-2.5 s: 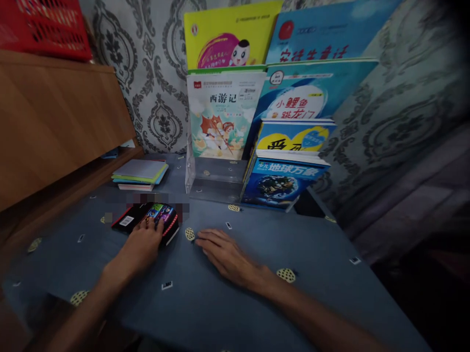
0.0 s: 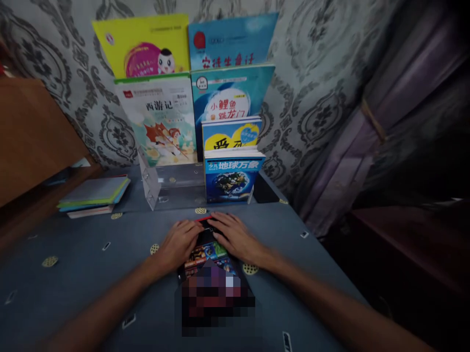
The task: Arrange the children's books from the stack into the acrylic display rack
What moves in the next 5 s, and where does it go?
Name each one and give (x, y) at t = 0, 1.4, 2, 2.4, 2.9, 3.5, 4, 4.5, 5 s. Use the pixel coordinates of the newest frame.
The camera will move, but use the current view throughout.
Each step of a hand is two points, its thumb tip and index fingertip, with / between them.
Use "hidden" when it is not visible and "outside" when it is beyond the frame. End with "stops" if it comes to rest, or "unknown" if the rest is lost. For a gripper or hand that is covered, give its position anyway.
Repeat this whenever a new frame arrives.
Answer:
red and black children's book: (210, 265) (209, 259) (206, 264) (194, 273) (184, 263) (186, 264) (185, 261) (195, 257) (191, 255)
left hand: (197, 232)/(205, 231) (189, 227)/(195, 221) (193, 228)/(196, 224) (197, 230)/(196, 221) (198, 225)/(197, 221) (196, 224)/(200, 221) (197, 223)/(199, 221) (209, 229)/(220, 229) (209, 241)/(231, 244)
right hand: (214, 232)/(206, 221) (215, 232)/(208, 221) (221, 223)/(214, 218) (221, 222)/(217, 222) (219, 227)/(210, 223) (221, 231)/(210, 227) (228, 245)/(218, 240) (235, 232)/(222, 220) (234, 234)/(221, 229)

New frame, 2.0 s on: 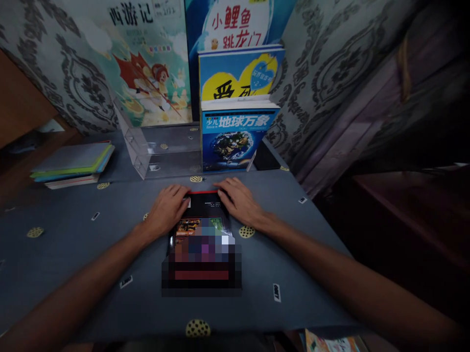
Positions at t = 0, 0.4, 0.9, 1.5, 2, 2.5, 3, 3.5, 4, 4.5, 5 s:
red and black children's book: (202, 232) (190, 240) (179, 232) (181, 232) (181, 230) (191, 226) (187, 224) stops
left hand: (188, 198)/(192, 194) (192, 199)/(191, 190) (194, 194)/(193, 190) (191, 194)/(195, 190) (192, 192)/(195, 190) (205, 198)/(217, 198) (206, 210)/(228, 212) (201, 217)/(224, 220) (205, 234)/(223, 223) stops
right hand: (218, 191)/(210, 187) (219, 191)/(214, 191) (216, 195)/(206, 192) (218, 199)/(206, 196) (226, 213)/(215, 209) (233, 200)/(220, 188) (232, 202)/(219, 197) (229, 208)/(218, 199) (226, 201)/(215, 197) (204, 182)/(188, 182) (224, 193)/(207, 194)

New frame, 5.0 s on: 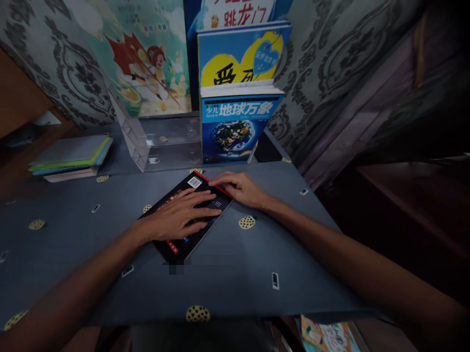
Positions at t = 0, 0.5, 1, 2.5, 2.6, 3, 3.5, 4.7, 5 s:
left hand: (205, 224)/(222, 212) (206, 224)/(222, 213) (224, 217)/(231, 204) (178, 264)/(200, 235) (183, 262)/(204, 233) (198, 257)/(214, 230) (200, 259)/(213, 232) (201, 241)/(213, 235) (197, 243)/(207, 238)
right hand: (225, 185)/(208, 186) (248, 200)/(230, 202) (248, 199)/(228, 199) (231, 214)/(217, 214) (232, 211)/(218, 211) (230, 221)/(214, 220) (226, 237)/(210, 237) (227, 226)/(207, 223) (220, 247)/(207, 242)

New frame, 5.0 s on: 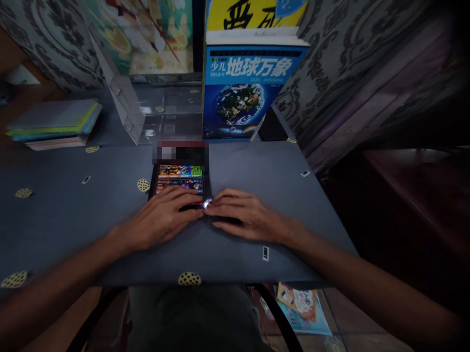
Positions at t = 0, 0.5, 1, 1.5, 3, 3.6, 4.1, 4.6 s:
red and black children's book: (180, 180) (177, 182) (170, 195) (171, 191) (171, 194) (200, 177) (195, 180) (194, 192)
left hand: (193, 216)/(203, 212) (168, 205)/(180, 191) (171, 222)/(188, 213) (189, 233)/(206, 224) (177, 230)/(188, 199) (159, 171)/(158, 192) (167, 132)/(172, 143) (172, 165)/(165, 176)
right hand: (215, 220)/(203, 215) (217, 212)/(205, 213) (221, 179)/(209, 183) (227, 178)/(209, 178) (221, 187)/(208, 182) (218, 195)/(210, 186) (229, 184)/(221, 189) (215, 187)/(222, 186)

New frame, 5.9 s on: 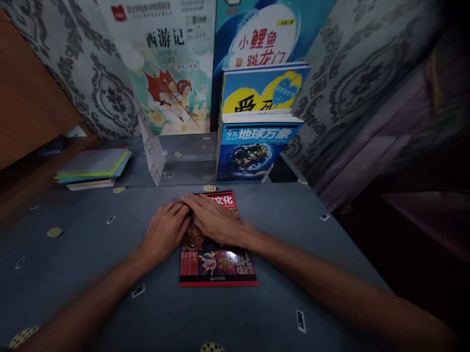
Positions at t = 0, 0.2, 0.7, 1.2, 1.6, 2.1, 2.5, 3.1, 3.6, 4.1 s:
left hand: (189, 217)/(192, 212) (190, 216)/(193, 213) (190, 216)/(194, 213) (227, 205)/(231, 199) (232, 210)/(236, 203) (237, 237)/(247, 228) (240, 269)/(257, 266) (213, 284)/(237, 260) (196, 290)/(223, 246) (236, 292)/(240, 237)
right hand: (196, 215)/(181, 200) (201, 213)/(187, 199) (233, 207)/(220, 195) (242, 196)/(230, 185) (241, 199)/(228, 188) (244, 205)/(229, 191) (243, 207)/(228, 192) (233, 210)/(220, 201) stops

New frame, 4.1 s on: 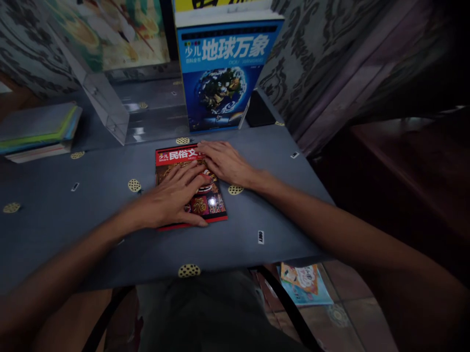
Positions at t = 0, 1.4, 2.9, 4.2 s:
red and black children's book: (189, 185) (174, 190) (156, 167) (141, 191)
left hand: (208, 226)/(212, 182) (211, 197)/(202, 176) (167, 174)/(176, 163) unknown
right hand: (204, 159)/(191, 153) (212, 148)/(198, 142) (183, 187)/(168, 170) (160, 174)/(158, 167)

